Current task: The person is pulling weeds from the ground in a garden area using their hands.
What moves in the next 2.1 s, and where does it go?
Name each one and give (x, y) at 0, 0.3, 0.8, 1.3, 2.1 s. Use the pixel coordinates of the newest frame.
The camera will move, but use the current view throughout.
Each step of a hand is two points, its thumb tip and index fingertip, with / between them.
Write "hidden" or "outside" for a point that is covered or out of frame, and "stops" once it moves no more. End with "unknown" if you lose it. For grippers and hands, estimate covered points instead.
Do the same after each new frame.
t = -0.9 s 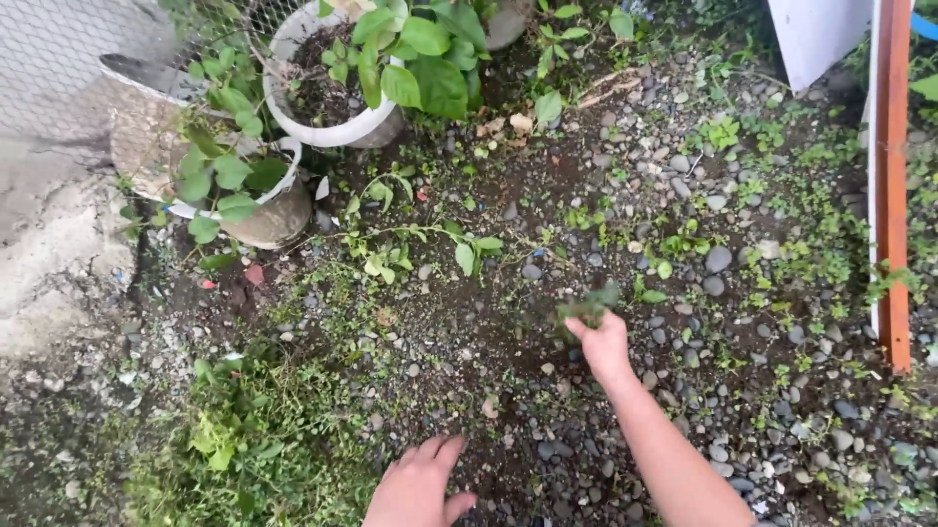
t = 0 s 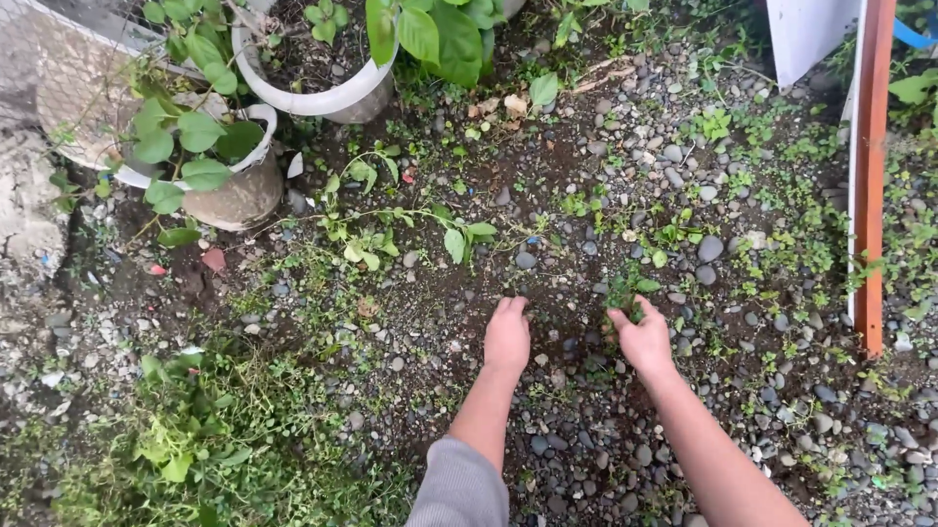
leafy green weed bunch: (626, 290) (621, 295) (633, 214) (599, 236) hidden
small weed sprig: (516, 294) (503, 300) hidden hidden (481, 388)
left hand: (529, 319)/(525, 305) (519, 329)/(525, 330) (549, 314)/(538, 313) (530, 288)/(490, 274) (469, 398)/(469, 405)
right hand: (613, 314)/(614, 306) (617, 325)/(608, 312) (619, 224)/(641, 208) (599, 272)/(607, 270) (658, 230)/(675, 217)

